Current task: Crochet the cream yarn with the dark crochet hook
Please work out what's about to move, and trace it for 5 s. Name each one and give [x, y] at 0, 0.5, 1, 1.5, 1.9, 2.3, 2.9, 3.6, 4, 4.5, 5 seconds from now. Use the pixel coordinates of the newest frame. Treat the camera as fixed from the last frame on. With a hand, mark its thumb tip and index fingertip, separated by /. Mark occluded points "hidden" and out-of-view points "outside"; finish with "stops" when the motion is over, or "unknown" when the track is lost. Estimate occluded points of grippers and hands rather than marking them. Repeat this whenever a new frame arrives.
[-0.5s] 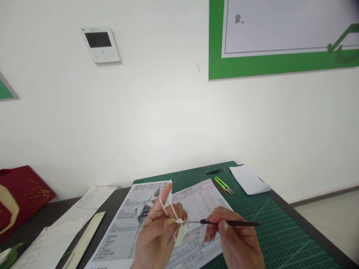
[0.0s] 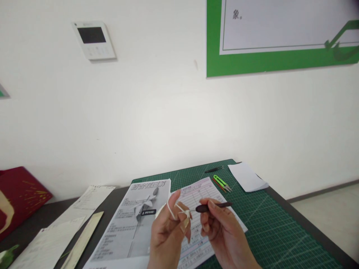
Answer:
dark crochet hook: [209, 207] [194, 224] [209, 218] [211, 215] [212, 209] [207, 207] [208, 233] [212, 214] [211, 214] [207, 206] [211, 217]
cream yarn crochet piece: [187, 215] [182, 212] [177, 215] [176, 218] [183, 224] [188, 216] [184, 215] [177, 217] [173, 220] [188, 219] [182, 219]
left hand: [184, 217]/[174, 193] [177, 212]/[176, 183] [171, 215]/[174, 184] [170, 216]/[175, 185] [176, 225]/[177, 194] [190, 220]/[184, 195] [180, 216]/[182, 188] [171, 220]/[181, 189] [168, 220]/[178, 193] [188, 223]/[188, 196] [190, 217]/[186, 192]
right hand: [209, 202]/[202, 202] [198, 238]/[196, 229] [210, 221]/[205, 213] [213, 217]/[208, 213] [214, 204]/[208, 205] [209, 203]/[202, 202] [202, 235]/[197, 227] [213, 217]/[208, 211] [215, 213]/[208, 211] [208, 203]/[202, 201] [205, 218]/[201, 210]

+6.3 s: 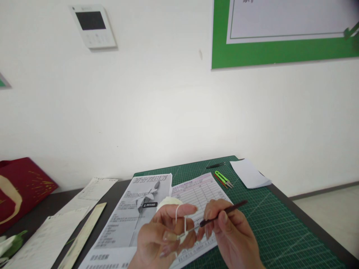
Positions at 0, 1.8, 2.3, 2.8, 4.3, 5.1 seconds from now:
dark crochet hook: [217, 217] [230, 238] [211, 229] [197, 222] [208, 228] [206, 213]
cream yarn crochet piece: [183, 236] [182, 229] [183, 212] [183, 212] [185, 205] [175, 209]
left hand: [175, 238]/[194, 208] [176, 229]/[192, 202] [177, 214]/[182, 186] [179, 212]/[179, 191] [187, 206]/[182, 186] [170, 214]/[176, 195]
right hand: [221, 214]/[212, 220] [226, 247]/[211, 239] unknown

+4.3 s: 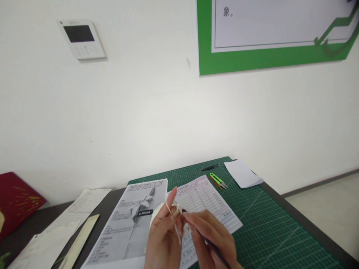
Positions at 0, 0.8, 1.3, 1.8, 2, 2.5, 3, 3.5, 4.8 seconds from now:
dark crochet hook: [200, 232] [198, 217] [201, 214] [204, 217] [205, 215] [199, 209] [200, 205] [197, 208] [200, 204]
cream yarn crochet piece: [178, 211] [167, 215] [167, 220] [166, 229] [168, 230] [177, 223] [171, 221] [180, 223] [186, 222]
left hand: [179, 211]/[175, 192] [162, 221]/[168, 202] [162, 229]/[170, 205] [161, 234]/[169, 216] [161, 236]/[165, 223] [181, 236]/[182, 254] [172, 233]/[180, 243] [168, 212]/[176, 239] [185, 211]/[177, 185]
right hand: [194, 231]/[187, 218] [199, 220]/[193, 212] [204, 215]/[199, 211] [209, 219]/[203, 219] [209, 213]/[203, 214] [200, 203]/[194, 206] [199, 199]/[194, 205] [196, 199]/[191, 209] [200, 198]/[194, 200]

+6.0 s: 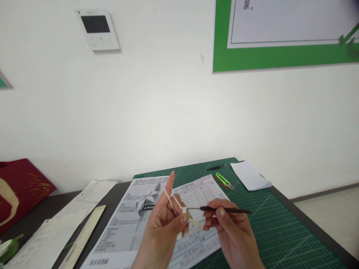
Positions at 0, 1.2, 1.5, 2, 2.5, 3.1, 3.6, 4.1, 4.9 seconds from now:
dark crochet hook: [217, 209] [222, 215] [220, 214] [221, 217] [218, 205] [211, 207] [212, 211] [217, 215] [213, 236]
cream yarn crochet piece: [190, 217] [191, 226] [192, 224] [192, 226] [194, 220] [194, 213] [196, 218] [196, 223] [190, 223]
left hand: [186, 211]/[170, 177] [188, 221]/[174, 179] [187, 219]/[162, 179] [185, 219]/[162, 180] [192, 233]/[192, 196] [195, 210]/[185, 184] [193, 213]/[190, 186] [192, 227]/[197, 195] [184, 225]/[185, 185]
right hand: [219, 211]/[213, 207] [225, 218]/[220, 215] [224, 215]/[218, 212] [224, 221]/[219, 216] [218, 201]/[212, 203] [201, 210]/[195, 206] [201, 213]/[198, 207] [204, 219]/[204, 220] [196, 226]/[195, 206]

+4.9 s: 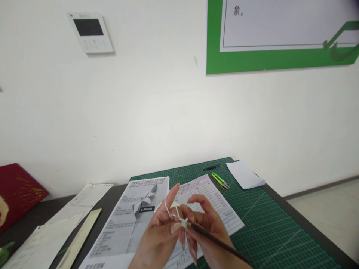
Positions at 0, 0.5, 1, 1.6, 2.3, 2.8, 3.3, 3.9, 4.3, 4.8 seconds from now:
dark crochet hook: [206, 235] [186, 244] [201, 232] [203, 215] [206, 214] [205, 215] [205, 216] [205, 216] [201, 210] [201, 207]
cream yarn crochet piece: [185, 223] [181, 222] [179, 216] [178, 217] [177, 221] [175, 223] [172, 226] [170, 230] [176, 224] [177, 225]
left hand: [178, 225]/[179, 186] [175, 221]/[174, 183] [171, 215]/[162, 181] [175, 218]/[164, 179] [171, 225]/[165, 182] [169, 227]/[165, 181] [165, 227]/[165, 183] [163, 229]/[167, 185] [171, 226]/[171, 185] [177, 223]/[173, 183]
right hand: [190, 225]/[190, 206] [180, 234]/[184, 213] [196, 229]/[190, 222] [202, 217]/[201, 212] [206, 214]/[204, 209] [205, 217]/[204, 212] [205, 218]/[204, 212] [206, 217]/[204, 216] [203, 202]/[195, 207] [200, 203]/[196, 205]

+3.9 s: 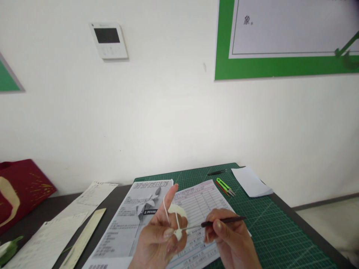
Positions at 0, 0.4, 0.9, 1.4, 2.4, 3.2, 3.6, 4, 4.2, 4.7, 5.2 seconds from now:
dark crochet hook: [214, 222] [209, 216] [209, 213] [215, 230] [210, 222] [220, 224] [220, 224] [225, 236] [227, 246] [198, 232] [223, 230]
cream yarn crochet piece: [178, 234] [183, 229] [185, 230] [186, 222] [186, 237] [185, 240] [185, 240] [184, 237] [187, 236] [190, 219] [188, 221]
left hand: [171, 232]/[175, 188] [179, 230]/[178, 188] [185, 227]/[180, 186] [187, 217]/[179, 181] [179, 240]/[187, 192] [179, 242]/[187, 192] [179, 241]/[187, 193] [180, 238]/[187, 191] [182, 234]/[186, 190] [184, 217]/[166, 183] [183, 221]/[176, 184]
right hand: [215, 223]/[213, 222] [211, 207]/[202, 212] [208, 209]/[204, 210] [209, 227]/[207, 221] [215, 216]/[208, 220] [228, 222]/[216, 226] [227, 223]/[217, 227] [226, 241]/[215, 239] [222, 256]/[212, 246] [200, 251]/[199, 242] [222, 234]/[216, 227]

